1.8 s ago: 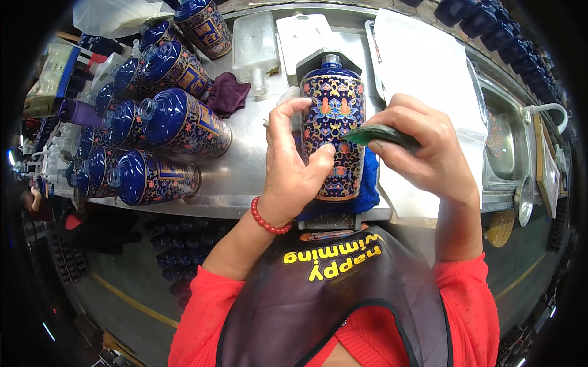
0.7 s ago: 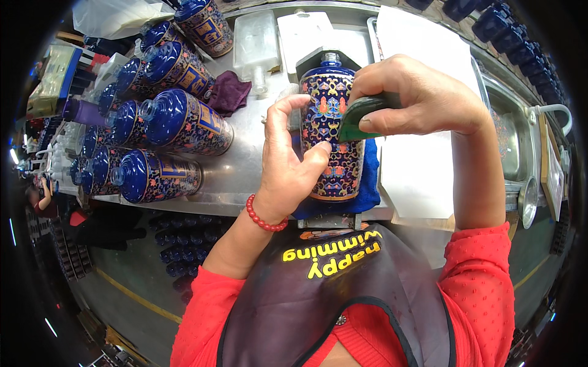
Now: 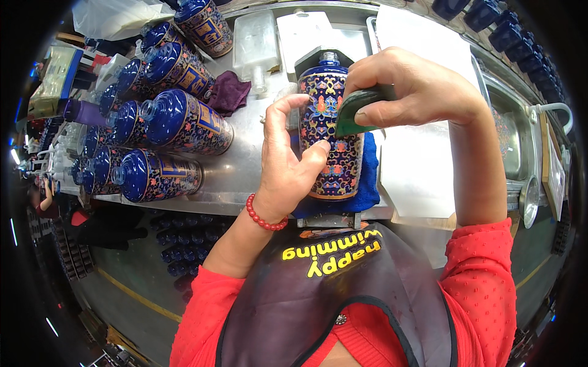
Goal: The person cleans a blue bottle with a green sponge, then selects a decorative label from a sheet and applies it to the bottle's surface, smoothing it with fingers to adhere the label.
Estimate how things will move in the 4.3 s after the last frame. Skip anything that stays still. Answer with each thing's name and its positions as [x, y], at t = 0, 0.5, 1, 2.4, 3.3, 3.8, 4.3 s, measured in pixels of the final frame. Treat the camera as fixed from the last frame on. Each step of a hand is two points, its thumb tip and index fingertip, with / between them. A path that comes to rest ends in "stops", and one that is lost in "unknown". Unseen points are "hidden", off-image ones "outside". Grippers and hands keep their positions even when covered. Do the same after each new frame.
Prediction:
flat green scraper pad: [358, 108] [358, 111] [367, 159] [354, 168] [364, 163] stops
right hand: [363, 122]/[358, 106] [364, 123]/[358, 108] [383, 167]/[371, 148] [370, 182]/[365, 161] [375, 173]/[372, 152] [374, 173]/[372, 150] [378, 166]/[371, 150]

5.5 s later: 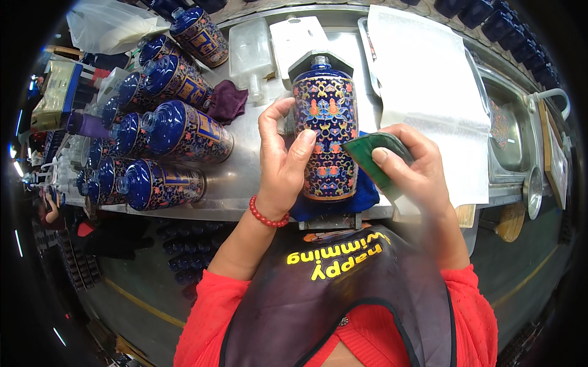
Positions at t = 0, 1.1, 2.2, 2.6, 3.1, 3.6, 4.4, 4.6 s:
flat green scraper pad: [375, 158] [364, 150] stops
left hand: [310, 132]/[293, 101] [327, 153]/[295, 106] [320, 140]/[296, 92] [321, 138]/[296, 91] [318, 139]/[293, 95] [318, 142]/[296, 95] [313, 152]/[307, 123] [313, 147]/[311, 131]
right hand: [375, 155]/[372, 145] [364, 145]/[361, 137] [367, 150]/[364, 140] [366, 152]/[364, 143] [365, 148]/[364, 135] stops

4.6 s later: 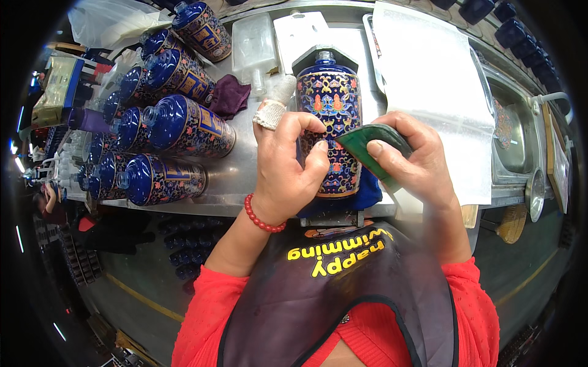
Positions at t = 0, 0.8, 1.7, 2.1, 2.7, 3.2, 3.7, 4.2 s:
flat green scraper pad: [371, 150] [374, 152] [370, 155] [375, 152] [372, 162] [370, 163] [368, 162] [375, 157]
left hand: [316, 143]/[314, 127] [324, 146]/[319, 124] [322, 145]/[315, 116] [321, 146]/[315, 119] [318, 146]/[314, 121] [318, 147]/[314, 122] [326, 152]/[313, 121] [327, 138]/[310, 106]
right hand: [371, 146]/[370, 133] [378, 150]/[376, 137] [369, 162]/[367, 144] [377, 158]/[374, 141] [376, 155]/[373, 145] [370, 155]/[368, 146] [368, 153]/[365, 142] [378, 152]/[374, 137]

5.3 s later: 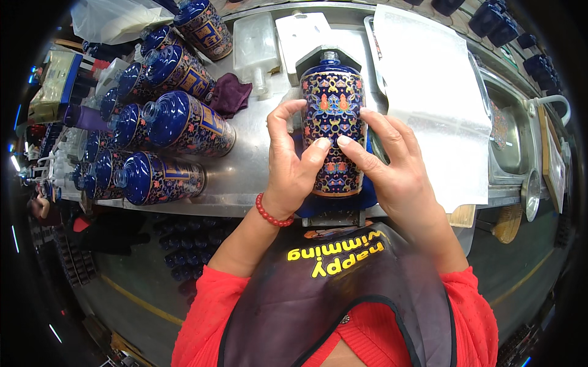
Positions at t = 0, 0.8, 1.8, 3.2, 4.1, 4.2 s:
flat green scraper pad: [375, 147] hidden hidden [370, 96] hidden hidden
left hand: [323, 141]/[302, 103] [330, 144]/[304, 96] [354, 215]/[335, 146] [328, 188]/[320, 137] [330, 179]/[321, 118] [330, 179]/[320, 117]
right hand: [363, 170]/[344, 141] [381, 164]/[356, 133] [374, 166]/[353, 137] [373, 122]/[344, 94] [375, 128]/[341, 100] [375, 129]/[341, 102]

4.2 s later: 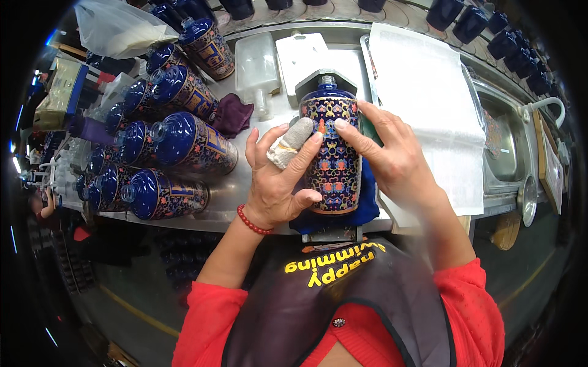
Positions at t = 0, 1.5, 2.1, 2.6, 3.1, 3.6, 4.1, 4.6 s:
flat green scraper pad: hidden [382, 135] [338, 145] [367, 203] [352, 239] [367, 151] [344, 88] [370, 102]
left hand: [328, 197]/[319, 138] [330, 164]/[329, 106] [320, 193]/[300, 136] [335, 238]/[310, 181] [334, 211]/[309, 166] [337, 207]/[304, 156] [340, 206]/[303, 161] [336, 210]/[296, 157]
right hand: [370, 149]/[338, 125] [378, 145]/[379, 122] [356, 160]/[343, 153] [365, 206]/[358, 192] [362, 229]/[355, 222] [356, 175]/[355, 162] [335, 133]/[337, 121] [338, 134]/[342, 119]

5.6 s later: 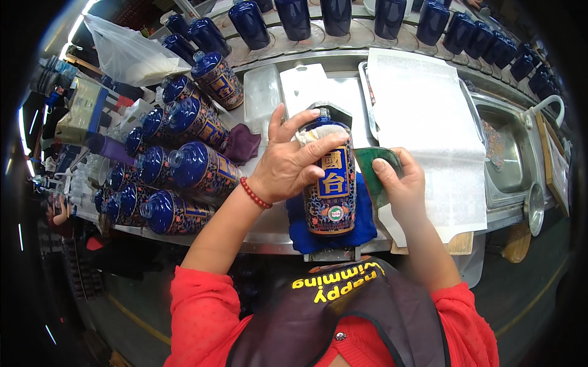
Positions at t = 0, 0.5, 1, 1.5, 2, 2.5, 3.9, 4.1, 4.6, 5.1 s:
flat green scraper pad: [375, 170] [363, 157] [297, 121] [332, 228] [361, 99] [362, 160] [356, 244] [345, 236] [380, 200] hidden
left hand: [326, 175]/[341, 138] [317, 148]/[337, 122] [271, 136]/[290, 108] [336, 240]/[302, 189] [338, 233]/[299, 183] [326, 193]/[306, 124] [338, 233]/[302, 172] [337, 233]/[298, 170] [335, 231]/[295, 173] [344, 238]/[297, 180]
right hand: [373, 160]/[373, 160] [365, 147]/[359, 150] [308, 150]/[308, 137] [326, 207]/[332, 201] [339, 135]/[339, 119] [359, 150]/[358, 149] [360, 235]/[346, 230] [363, 239]/[354, 236] [379, 201]/[378, 188] [378, 229]/[359, 213]

